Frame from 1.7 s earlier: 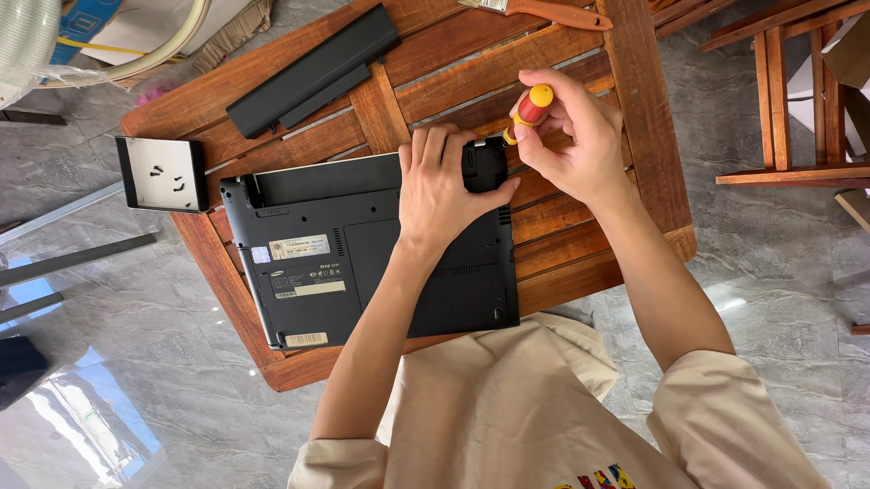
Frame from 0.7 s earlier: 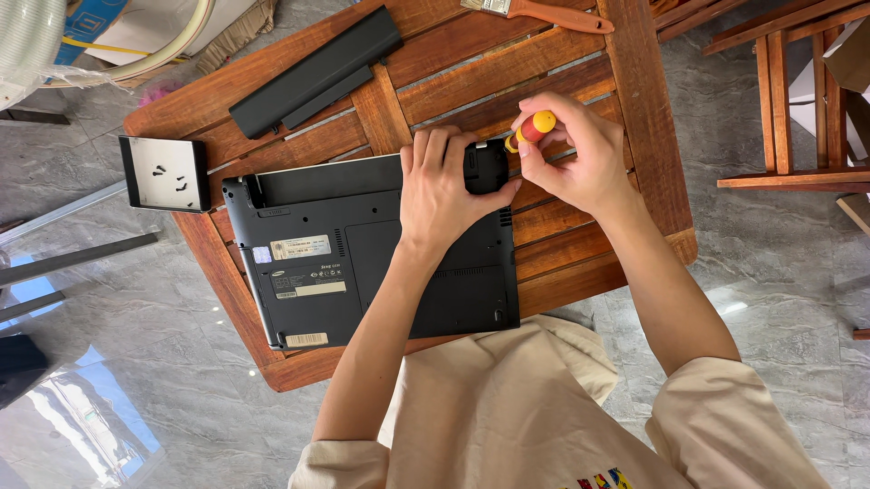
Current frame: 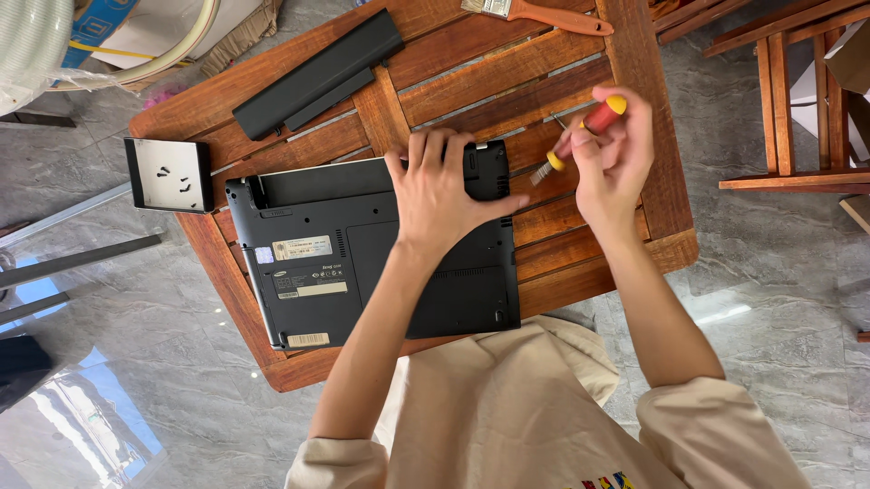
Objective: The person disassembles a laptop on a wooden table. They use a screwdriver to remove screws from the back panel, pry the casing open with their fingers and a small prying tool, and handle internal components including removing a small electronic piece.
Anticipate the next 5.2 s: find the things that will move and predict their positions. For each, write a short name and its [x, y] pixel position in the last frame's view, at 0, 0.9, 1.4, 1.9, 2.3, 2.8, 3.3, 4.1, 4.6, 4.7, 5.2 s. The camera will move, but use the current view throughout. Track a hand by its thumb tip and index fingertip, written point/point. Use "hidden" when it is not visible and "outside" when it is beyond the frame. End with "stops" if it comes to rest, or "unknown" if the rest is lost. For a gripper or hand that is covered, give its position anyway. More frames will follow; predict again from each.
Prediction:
red and yellow screwdriver: [582, 133] [558, 173] [573, 148] [546, 141] [536, 147] [525, 154] [547, 149] [520, 148] [536, 123] stops
right hand: [577, 129]/[593, 99] [555, 162]/[535, 152] [567, 160]/[583, 131] [530, 147]/[547, 126] [514, 157]/[531, 131] [507, 165]/[520, 138] [535, 162]/[548, 137] [503, 151]/[501, 117] [524, 138]/[530, 98] [519, 131]/[531, 105] [535, 128]/[550, 101]

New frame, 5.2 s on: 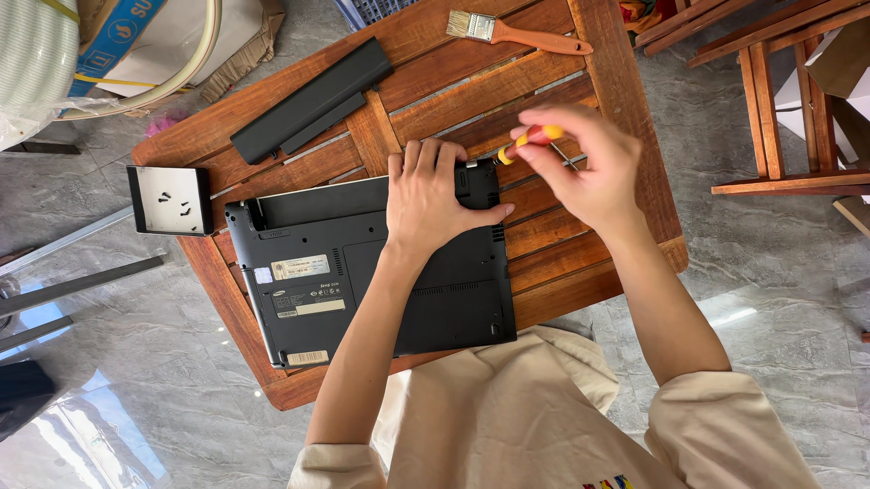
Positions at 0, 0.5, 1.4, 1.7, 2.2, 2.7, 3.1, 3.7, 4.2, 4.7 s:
black laptop: [372, 262] [376, 265] [384, 269] [388, 274] [377, 272] [384, 272] [392, 261] [393, 266] [387, 269] [385, 273]
left hand: [503, 209]/[461, 167] [510, 208]/[460, 164] [511, 223]/[461, 168] [510, 271]/[474, 189] [482, 342]/[523, 299] [496, 342]/[507, 314] [511, 352]/[517, 321] [511, 376]/[517, 347] [507, 388]/[514, 354] [508, 393]/[505, 365]
right hand: [518, 144]/[530, 119] [515, 154]/[532, 154] [525, 235]/[517, 218] [513, 264]/[509, 249] [541, 278]/[527, 258] [539, 273]/[519, 260] [512, 270]/[490, 268] [493, 322]/[461, 281] [498, 326]/[475, 291] [501, 334]/[480, 319]

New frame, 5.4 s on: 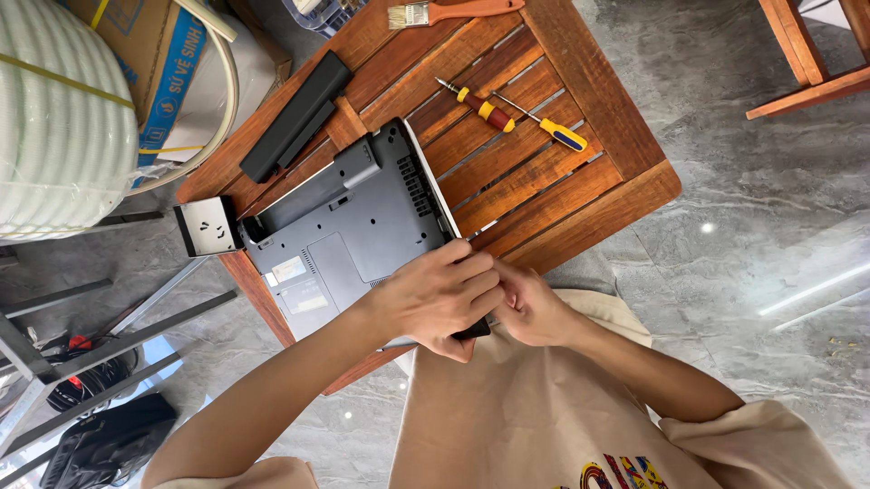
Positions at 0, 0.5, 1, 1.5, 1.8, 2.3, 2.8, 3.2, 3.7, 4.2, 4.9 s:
black laptop: [359, 242] [365, 240] [363, 239] [360, 246] [367, 245] [379, 239] [383, 243] [380, 243] [388, 239] [383, 243] [384, 230]
left hand: [473, 331]/[473, 301] [472, 328]/[480, 303] [471, 332]/[470, 310] [470, 337]/[475, 314] [476, 338]/[481, 311] [512, 307]/[513, 290] [460, 231]/[379, 175] [448, 216]/[387, 185] [507, 291]/[520, 268] [503, 297]/[515, 266] [505, 288]/[519, 276]
right hand: [493, 284]/[496, 298] [480, 237]/[446, 206] [461, 245]/[432, 247] [455, 239]/[452, 263] [459, 236]/[464, 259] [495, 236]/[469, 222] [507, 211]/[486, 192] [512, 205]/[485, 190] [527, 215]/[505, 199] [515, 219]/[494, 209] [515, 216]/[490, 206]

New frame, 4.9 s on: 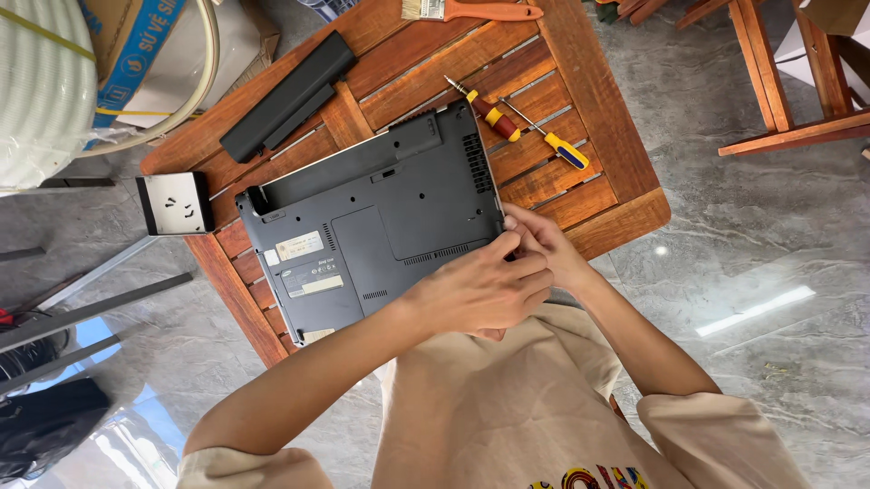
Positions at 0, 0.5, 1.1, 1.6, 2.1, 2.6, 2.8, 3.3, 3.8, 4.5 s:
black laptop: [381, 228] [378, 225] [384, 223] [383, 222] [390, 230] [391, 232] [393, 232] [400, 219] stops
yellow and blue flathead screwdriver: [551, 139] [551, 139] [551, 139] [551, 139] [550, 140] [527, 180] [521, 168] [537, 156] stops
left hand: [502, 300]/[519, 288] [511, 303]/[515, 295] [508, 324]/[501, 325] [506, 331]/[493, 336] [507, 325]/[489, 340] [512, 336]/[486, 350] [511, 337]/[492, 343] [519, 310]/[519, 304] [523, 324]/[513, 314] [523, 327]/[512, 316]
right hand: [512, 226]/[488, 213] [505, 249]/[478, 236] [487, 263]/[483, 282] [478, 266]/[466, 270] [533, 131]/[552, 119] [532, 176]/[524, 153] [519, 172]/[503, 143] [522, 144]/[504, 140] [523, 146]/[508, 140] [528, 151]/[508, 149]

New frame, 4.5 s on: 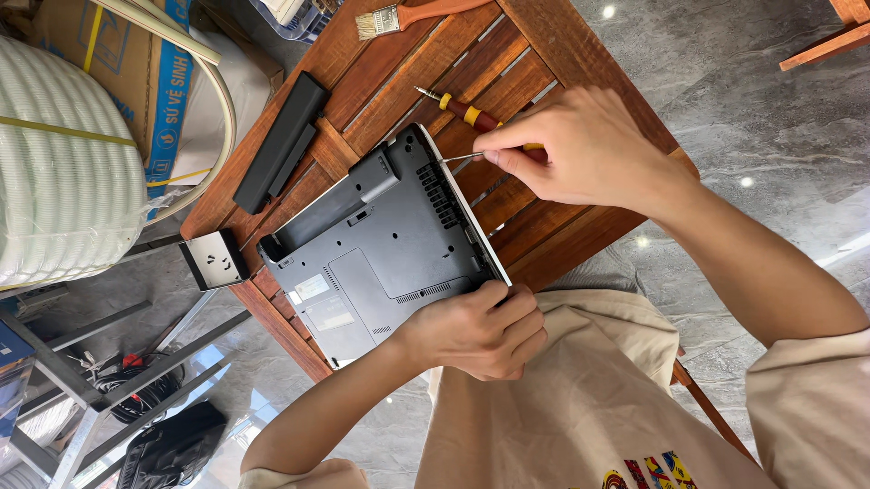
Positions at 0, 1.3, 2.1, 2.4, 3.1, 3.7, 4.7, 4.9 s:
black laptop: [381, 246] [376, 252] [377, 258] [380, 258] [370, 260] [372, 260] [382, 268] [384, 269]
yellow and blue flathead screwdriver: [510, 149] [495, 138] [490, 135] [455, 135] [469, 131] [485, 136] [477, 129] [476, 127]
left hand: [525, 340]/[513, 328] [532, 350]/[508, 338] [525, 358]/[514, 340] [531, 347]/[522, 329] [531, 328]/[522, 306] [522, 261]/[509, 248] [460, 174]/[423, 141] [458, 182]/[421, 143]
right hand: [495, 154]/[477, 155] [469, 156]/[448, 160] [460, 136]/[442, 117] [444, 135]/[443, 169] [445, 141]/[433, 129] [453, 147]/[440, 126] [443, 140]/[437, 118] [441, 142]/[435, 122]

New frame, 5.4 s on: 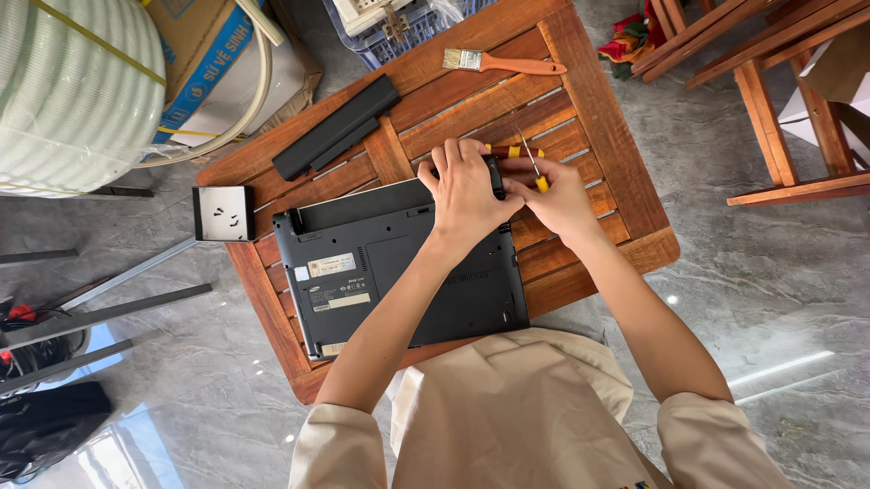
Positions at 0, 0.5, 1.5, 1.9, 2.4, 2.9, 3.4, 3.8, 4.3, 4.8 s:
black laptop: [404, 261] [404, 266] [405, 260] [408, 248] [415, 246] [414, 246] [420, 245] [429, 246] [437, 247] [436, 250]
yellow and blue flathead screwdriver: [538, 177] [522, 223] [521, 229] [521, 224] [526, 226] [523, 236] [518, 236] stops
left hand: [502, 197]/[483, 162] [500, 203]/[478, 161] [494, 203]/[476, 157] [531, 297]/[518, 226] [507, 334]/[517, 288] [493, 341]/[512, 303] [507, 333]/[514, 291] [522, 282]/[510, 215] [528, 278]/[508, 220] [520, 226]/[501, 229]
right hand: [500, 180]/[502, 160] [510, 226]/[496, 209] [503, 227]/[485, 213] [506, 214]/[486, 217] [503, 214]/[482, 202] [500, 225]/[479, 216] [500, 230]/[483, 212] [502, 228]/[498, 244] [499, 229]/[507, 247] [498, 231]/[491, 244]

